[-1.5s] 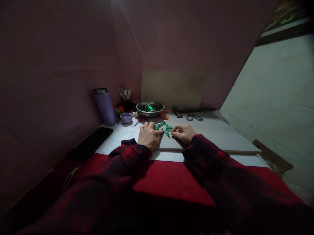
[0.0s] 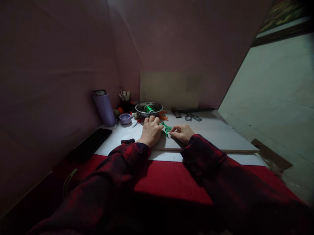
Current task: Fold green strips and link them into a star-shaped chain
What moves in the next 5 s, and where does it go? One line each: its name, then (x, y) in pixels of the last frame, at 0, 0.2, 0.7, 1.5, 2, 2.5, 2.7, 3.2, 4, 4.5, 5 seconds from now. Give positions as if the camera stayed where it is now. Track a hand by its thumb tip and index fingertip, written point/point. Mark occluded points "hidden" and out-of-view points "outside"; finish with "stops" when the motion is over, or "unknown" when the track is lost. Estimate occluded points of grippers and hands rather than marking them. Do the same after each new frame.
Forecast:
left hand: (162, 128)/(163, 130) (163, 128)/(162, 130) (162, 129)/(163, 130) (158, 126)/(160, 128) (161, 135)/(163, 135) (162, 135)/(166, 135) (163, 135)/(167, 135) (162, 134)/(165, 134) (160, 133)/(164, 132) (158, 132)/(163, 131) (160, 133)/(165, 130)
right hand: (170, 134)/(170, 135) (170, 134)/(170, 134) (170, 134)/(170, 134) (170, 134)/(170, 134) (170, 133)/(170, 134) (170, 133)/(170, 134) (169, 133)/(170, 134) (169, 129)/(169, 131) (166, 125)/(165, 127) (167, 128)/(166, 130) (171, 129)/(168, 131)

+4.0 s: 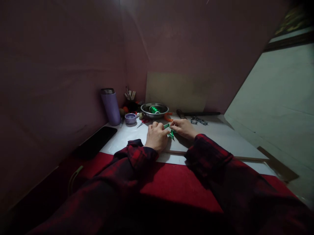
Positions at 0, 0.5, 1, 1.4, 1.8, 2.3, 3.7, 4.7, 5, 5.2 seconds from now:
left hand: (166, 134)/(170, 134) (164, 133)/(168, 132) (166, 135)/(171, 131) (167, 135)/(171, 132) (167, 135)/(171, 132) (167, 135)/(171, 132) (168, 134)/(171, 132) (179, 135)/(179, 134) stops
right hand: (172, 127)/(170, 128) (173, 130)/(172, 132) (177, 131)/(174, 133) (178, 132)/(173, 132) (178, 132)/(173, 132) (179, 131)/(176, 131) (181, 130)/(180, 131) (183, 130)/(182, 131) stops

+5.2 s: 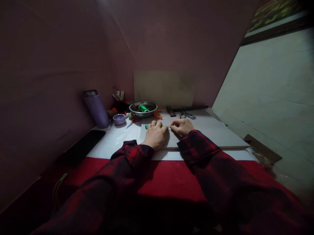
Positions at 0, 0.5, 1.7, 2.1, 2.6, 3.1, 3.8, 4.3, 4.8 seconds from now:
left hand: (166, 132)/(167, 129) (166, 132)/(167, 129) (165, 132)/(167, 130) (165, 132)/(167, 130) (165, 133)/(167, 130) (165, 132)/(168, 129) (165, 132)/(168, 129) (164, 120)/(169, 120) (164, 121)/(165, 123)
right hand: (171, 126)/(171, 128) (170, 127)/(170, 128) (170, 125)/(170, 127) (166, 124)/(166, 126) (173, 128)/(170, 129) (172, 128)/(170, 129) (172, 127)/(169, 127) (170, 124)/(170, 125) (164, 114)/(164, 116)

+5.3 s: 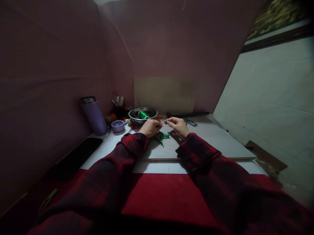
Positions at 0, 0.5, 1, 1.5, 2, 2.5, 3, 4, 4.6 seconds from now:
left hand: (160, 127)/(162, 128) (156, 131)/(158, 134) (156, 129)/(159, 130) (154, 129)/(157, 131) (154, 132)/(155, 136) (153, 133)/(157, 136) (161, 131)/(162, 131) (154, 127)/(156, 127) (156, 126)/(157, 127)
right hand: (166, 121)/(164, 123) (167, 132)/(162, 134) (167, 133)/(162, 134) (167, 134)/(161, 134) (168, 135)/(161, 135) (169, 135)/(160, 133) (163, 134)/(162, 134) (160, 131)/(160, 133) (163, 128)/(162, 130)

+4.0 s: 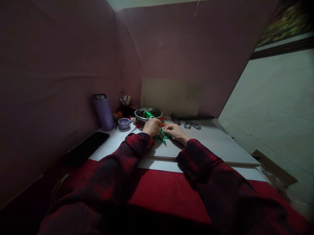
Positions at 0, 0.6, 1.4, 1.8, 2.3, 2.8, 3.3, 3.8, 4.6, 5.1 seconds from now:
right hand: (164, 131)/(164, 133) (167, 128)/(166, 130) (168, 128)/(164, 128) (167, 126)/(163, 129) (167, 126)/(163, 130) (168, 125)/(163, 129) (170, 123)/(166, 127) (167, 125)/(163, 130) (169, 129)/(162, 129) (170, 130)/(162, 130)

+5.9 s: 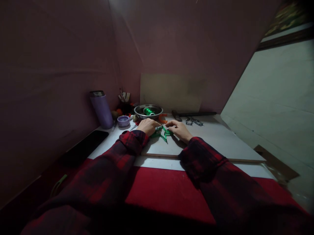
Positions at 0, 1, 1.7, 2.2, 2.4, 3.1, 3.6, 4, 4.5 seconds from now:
right hand: (170, 128)/(165, 127) (166, 132)/(166, 131) (171, 127)/(169, 129) (170, 124)/(166, 132) (171, 124)/(166, 133) (181, 119)/(177, 130) (176, 126)/(176, 126) (174, 129)/(175, 127) (175, 130)/(175, 128)

